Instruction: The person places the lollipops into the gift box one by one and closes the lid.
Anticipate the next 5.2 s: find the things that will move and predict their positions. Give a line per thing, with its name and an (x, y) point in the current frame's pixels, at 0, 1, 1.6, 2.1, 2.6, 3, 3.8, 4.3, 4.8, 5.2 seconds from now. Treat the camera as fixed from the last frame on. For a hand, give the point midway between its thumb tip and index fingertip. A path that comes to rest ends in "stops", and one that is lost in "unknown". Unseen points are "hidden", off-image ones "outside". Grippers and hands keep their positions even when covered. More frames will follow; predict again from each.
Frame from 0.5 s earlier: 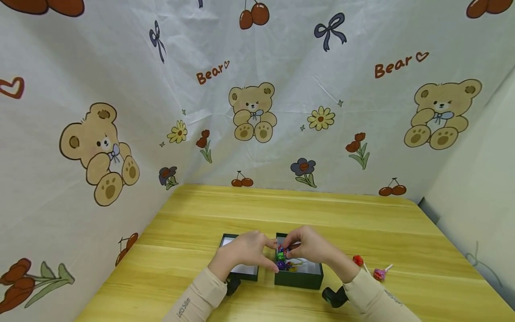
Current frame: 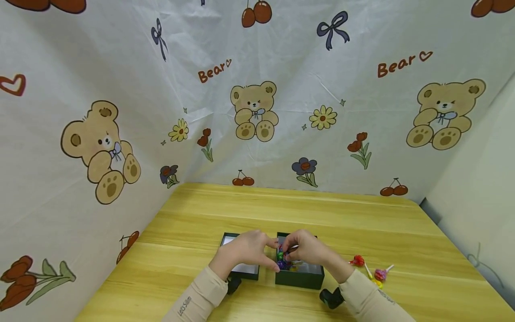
pink lollipop: (380, 275) (380, 275) (380, 275) (380, 275) (380, 275) (380, 275) (382, 272) (378, 267) (371, 260) (362, 256)
right hand: (288, 259) (289, 258) (310, 249) (343, 250) (372, 264) (381, 276) (383, 275) (378, 270) (371, 262) (362, 257)

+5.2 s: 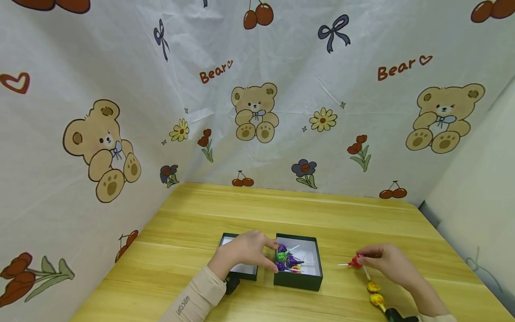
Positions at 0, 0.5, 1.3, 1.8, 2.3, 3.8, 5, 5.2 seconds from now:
pink lollipop: (360, 258) (345, 252) (318, 246) (306, 246) (298, 246) (286, 255) stops
right hand: (360, 259) (345, 255) (318, 247) (307, 248) (299, 248) (286, 258) (299, 250) (310, 246)

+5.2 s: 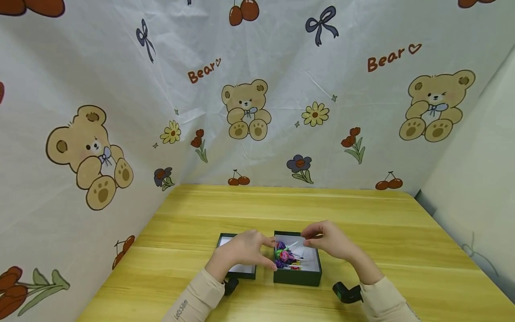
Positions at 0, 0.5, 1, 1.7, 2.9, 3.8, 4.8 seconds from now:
yellow lollipop: (374, 291) (374, 291) (374, 291) (374, 292) (371, 286) (357, 273) (335, 261)
right hand: (306, 242) (342, 252) (363, 272) (378, 291) (373, 286) (359, 275) (338, 263)

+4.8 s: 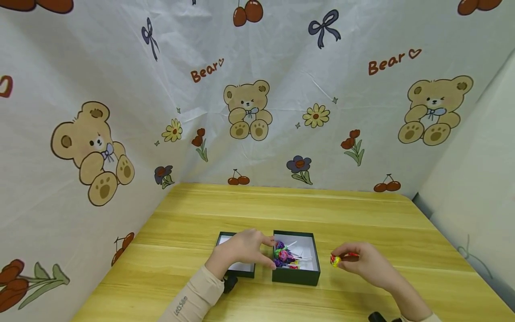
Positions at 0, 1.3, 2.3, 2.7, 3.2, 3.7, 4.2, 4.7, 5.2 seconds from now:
yellow lollipop: (335, 260) (300, 259) (286, 261) stops
right hand: (338, 263) (303, 259) (289, 262) (286, 262) (284, 263) (284, 262) (285, 262) (285, 261) (293, 252)

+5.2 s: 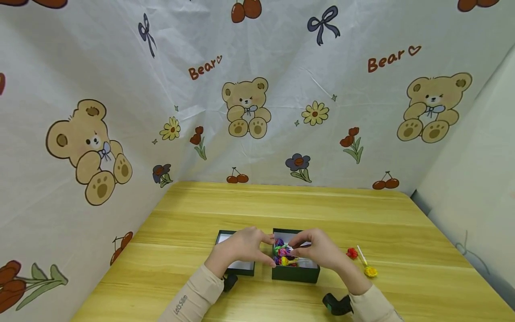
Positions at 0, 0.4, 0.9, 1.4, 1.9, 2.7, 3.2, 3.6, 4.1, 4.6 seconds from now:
yellow lollipop: (370, 271) (370, 271) (370, 271) (370, 271) (370, 271) (370, 270) (369, 269) (368, 266) (362, 263) (356, 260)
right hand: (293, 251) (312, 251) (341, 259) (361, 268) (370, 269) (374, 273) (373, 271) (371, 267) (364, 265) (359, 263)

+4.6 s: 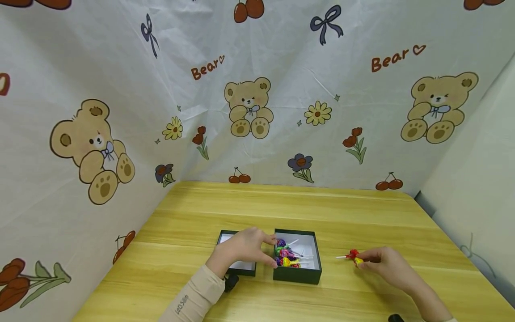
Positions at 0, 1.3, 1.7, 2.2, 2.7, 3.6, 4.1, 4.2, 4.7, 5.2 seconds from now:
yellow lollipop: (358, 261) (341, 255) (334, 247) (325, 242) (315, 240) (297, 236) (289, 238) (288, 238) stops
right hand: (361, 265) (344, 256) (337, 249) (329, 244) (318, 242) (300, 238) (292, 238) (291, 239) (289, 241) (289, 243)

